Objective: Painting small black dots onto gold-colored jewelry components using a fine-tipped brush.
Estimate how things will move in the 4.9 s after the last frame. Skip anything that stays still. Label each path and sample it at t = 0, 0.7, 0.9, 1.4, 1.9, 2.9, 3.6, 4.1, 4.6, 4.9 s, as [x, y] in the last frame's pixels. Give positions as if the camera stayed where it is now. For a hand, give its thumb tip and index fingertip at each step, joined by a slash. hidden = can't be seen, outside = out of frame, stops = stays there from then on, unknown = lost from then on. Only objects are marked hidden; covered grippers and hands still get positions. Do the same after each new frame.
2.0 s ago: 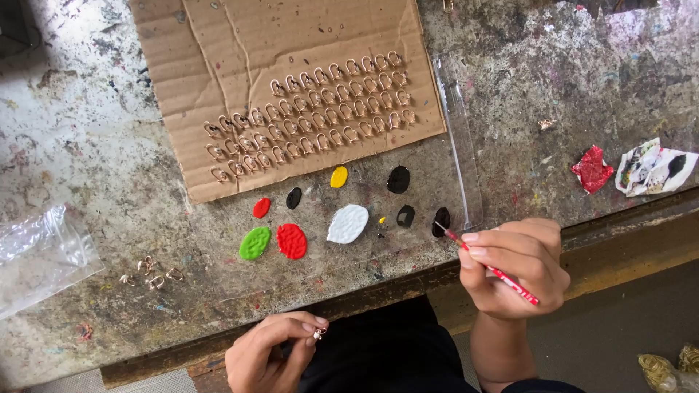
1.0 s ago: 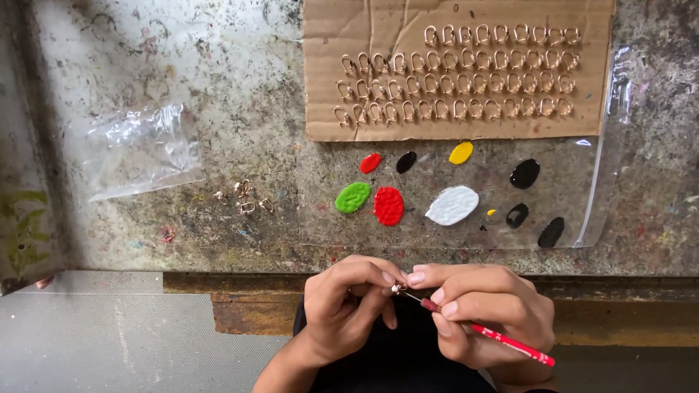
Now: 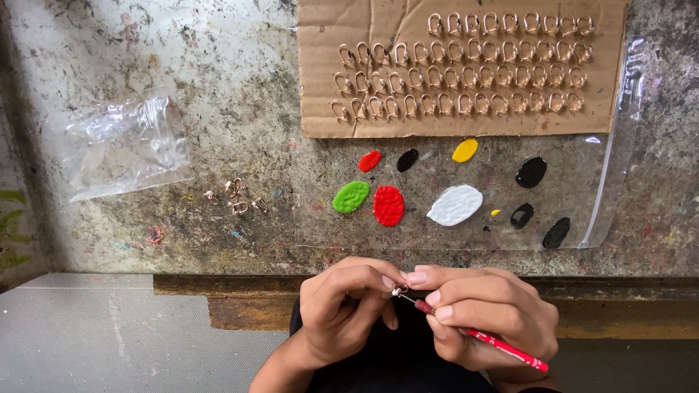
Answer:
red-handled fine-tipped brush: [476, 334] [476, 336] [476, 335] [477, 336] [476, 337] [476, 337] [478, 336] [506, 346] [631, 303] [630, 306]
small gold jewelry clip: [399, 291] [398, 292] [398, 293] [398, 293] [397, 294] [398, 294] [398, 294] [400, 294] [389, 305] [391, 304]
left hand: [383, 286]/[385, 287] [383, 286]/[385, 289] [383, 284]/[385, 289] [383, 284]/[385, 289] [383, 286]/[385, 290] [383, 287]/[385, 290] [384, 287]/[386, 289] [388, 289]/[388, 293] [388, 299]/[381, 299] [391, 299]/[384, 295]
right hand: [429, 310]/[443, 315] [430, 312]/[443, 318] [430, 310]/[443, 318] [431, 313]/[444, 317] [431, 314]/[442, 321] [432, 313]/[443, 320] [432, 315]/[443, 318] [470, 328]/[487, 328] [603, 267]/[614, 280] [600, 268]/[613, 278]

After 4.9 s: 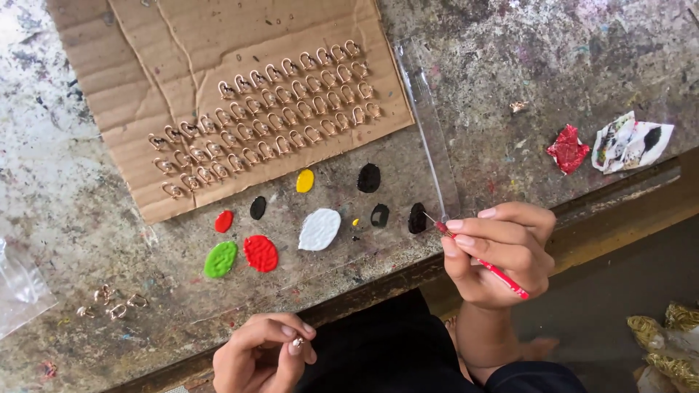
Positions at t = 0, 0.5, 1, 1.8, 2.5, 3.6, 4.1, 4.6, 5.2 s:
red-handled fine-tipped brush: [482, 262] [483, 272] [481, 278] [458, 313] [351, 346] stops
small gold jewelry clip: [297, 342] [302, 338] [303, 334] [298, 330] stops
left hand: [295, 337]/[289, 336] [299, 335]/[291, 333] [299, 329]/[290, 329] [290, 326]/[290, 324] [285, 325]/[280, 323] [284, 326]/[283, 322] stops
right hand: [451, 238]/[464, 243] [451, 252]/[463, 256] [444, 255]/[457, 259] [428, 318]/[429, 307] [307, 338]/[318, 339] stops

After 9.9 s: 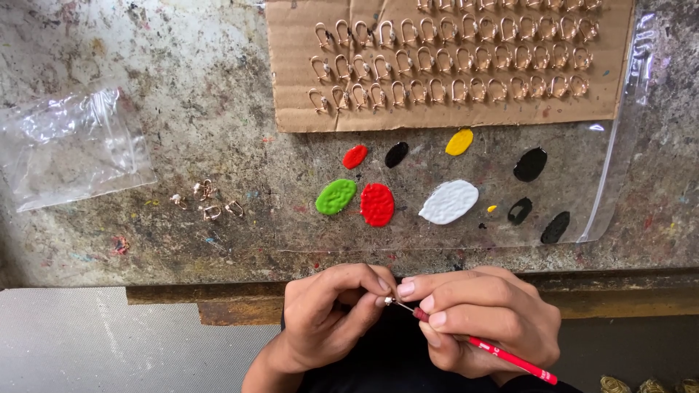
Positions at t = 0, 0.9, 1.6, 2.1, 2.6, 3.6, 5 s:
red-handled fine-tipped brush: [476, 343] [485, 357] [667, 316] [662, 295] [656, 295] [647, 297] [482, 347]
small gold jewelry clip: [390, 300] [390, 302] [391, 317] [406, 318] [408, 316] [405, 316] [394, 314]
left hand: [382, 295]/[379, 288] [380, 295]/[376, 294] [395, 321]/[382, 321] [402, 310]/[395, 321] [398, 309]/[394, 318] [398, 310]/[391, 311] [382, 301]/[383, 304]
right hand: [427, 322]/[438, 322] [439, 341]/[448, 333] [630, 277]/[638, 285] [631, 260]/[632, 266] [626, 258]/[623, 265] [614, 261]/[615, 268] [430, 324]/[433, 332]

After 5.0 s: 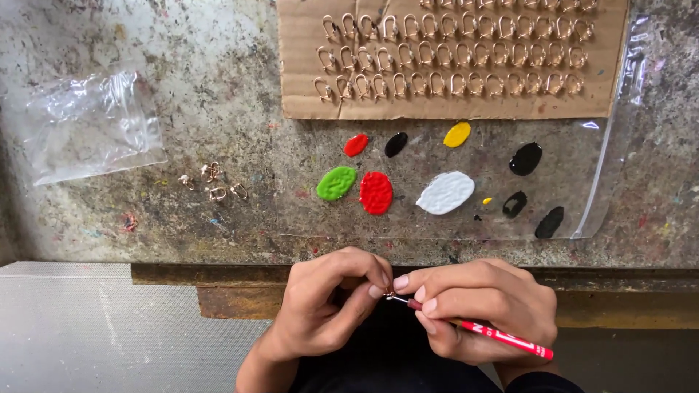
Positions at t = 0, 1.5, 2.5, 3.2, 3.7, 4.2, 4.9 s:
red-handled fine-tipped brush: [472, 326] [473, 326] [474, 326] [474, 327] [479, 329] [487, 331] [475, 326]
small gold jewelry clip: [389, 295] [389, 294] [390, 294] [390, 294] [388, 287] [392, 284] [393, 280]
right hand: [423, 304]/[426, 312] [425, 309]/[429, 314] [424, 310]/[430, 314] [425, 317]/[431, 314] [433, 312]/[439, 307] [440, 310]/[446, 310] [428, 303]/[436, 306]

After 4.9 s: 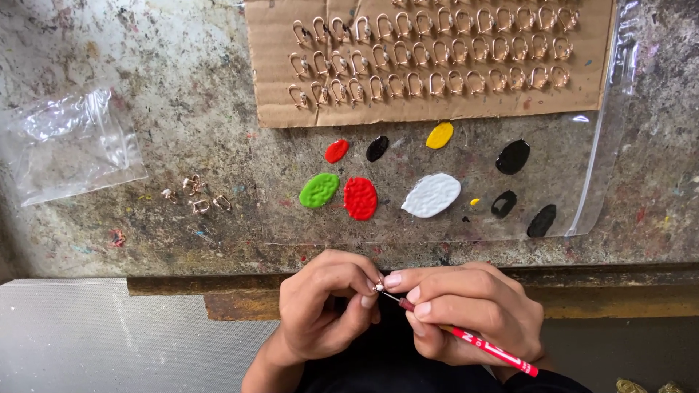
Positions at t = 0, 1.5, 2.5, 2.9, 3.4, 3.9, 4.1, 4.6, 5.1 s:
red-handled fine-tipped brush: [460, 333] [460, 331] [484, 335] [478, 337] [476, 342] [460, 337] [449, 335] [440, 333] [440, 330]
small gold jewelry clip: [379, 286] [378, 287] [372, 298] [375, 305] [372, 294] [368, 285] [367, 283] stops
left hand: [369, 289]/[368, 289] [369, 289]/[368, 287] [361, 289]/[359, 295] [369, 301]/[365, 294] [361, 286]/[360, 289] [351, 278]/[356, 277] stops
right hand: [412, 310]/[421, 313] [412, 309]/[421, 312] [441, 313]/[451, 310] [433, 322]/[429, 315] [415, 318]/[427, 322] [404, 309]/[418, 309] [396, 303]/[407, 306] [391, 306]/[402, 306] [392, 308]/[403, 302]

